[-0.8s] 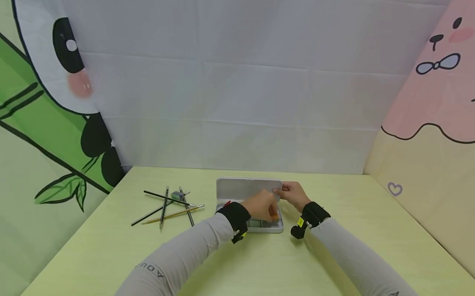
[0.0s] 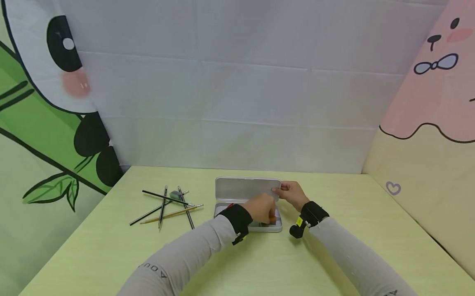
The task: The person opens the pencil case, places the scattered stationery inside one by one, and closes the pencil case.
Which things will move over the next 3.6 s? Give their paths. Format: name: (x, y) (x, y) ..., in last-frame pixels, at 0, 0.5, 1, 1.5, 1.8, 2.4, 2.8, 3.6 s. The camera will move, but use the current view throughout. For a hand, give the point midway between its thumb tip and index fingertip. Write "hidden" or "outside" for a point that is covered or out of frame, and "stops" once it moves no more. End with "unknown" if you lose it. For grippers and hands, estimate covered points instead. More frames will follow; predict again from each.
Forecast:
orange eraser: (272, 220) (265, 232) stops
black pencil: (166, 197) (166, 197) (166, 197) (166, 197) (166, 197) (166, 197) (154, 204) hidden
left hand: (262, 219) (261, 216) (237, 208) (209, 206) (186, 206) (157, 210) (144, 206) unknown
right hand: (265, 188) (266, 188) (267, 188) (265, 195) (263, 200) stops

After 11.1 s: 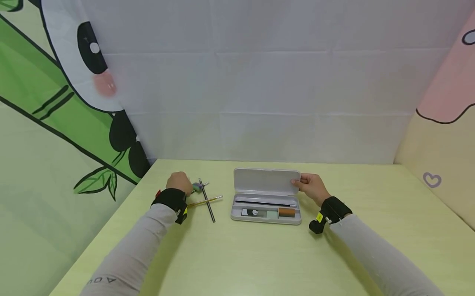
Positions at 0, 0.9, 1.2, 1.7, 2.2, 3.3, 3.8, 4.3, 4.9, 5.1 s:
dark patterned pencil: hidden (184, 184) (191, 173) (212, 166) (247, 167) (270, 199) (271, 198) (270, 199) stops
left hand: (181, 187) (174, 182) (181, 179) (206, 171) (239, 172) (259, 198) (260, 198) (259, 198) (249, 191) (234, 187)

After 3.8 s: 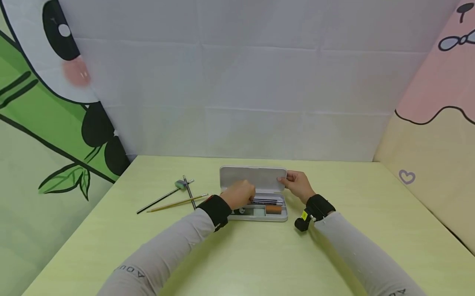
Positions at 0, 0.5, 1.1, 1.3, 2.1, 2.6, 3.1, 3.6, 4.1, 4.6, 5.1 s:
yellow pencil: (177, 203) (177, 203) (177, 203) (180, 202) (187, 198) (172, 206) (169, 200) (194, 195) (228, 187) (257, 185) (257, 192)
left hand: (244, 201) (243, 201) (232, 193) (217, 189) (173, 201) (167, 205) (165, 198) (191, 192) (218, 188) (244, 188) (247, 193)

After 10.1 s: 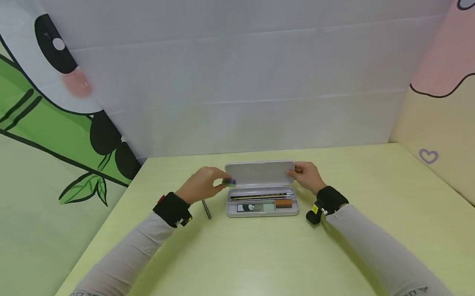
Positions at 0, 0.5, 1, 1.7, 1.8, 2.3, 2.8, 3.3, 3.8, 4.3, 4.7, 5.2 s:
green and purple eraser: (229, 183) (260, 183) (283, 205) (287, 206) (287, 206) (286, 206) (293, 191) (294, 183) (294, 183) (293, 189) (292, 198) hidden
left hand: (222, 183) (255, 185) (275, 204) (277, 208) (277, 208) (278, 207) (283, 194) (285, 186) (284, 187) (284, 188) (284, 198) unknown
right hand: (280, 170) (281, 167) (280, 171) (280, 172) (280, 172) (280, 171) (281, 162) (281, 156) (281, 156) (281, 160) (280, 165) unknown

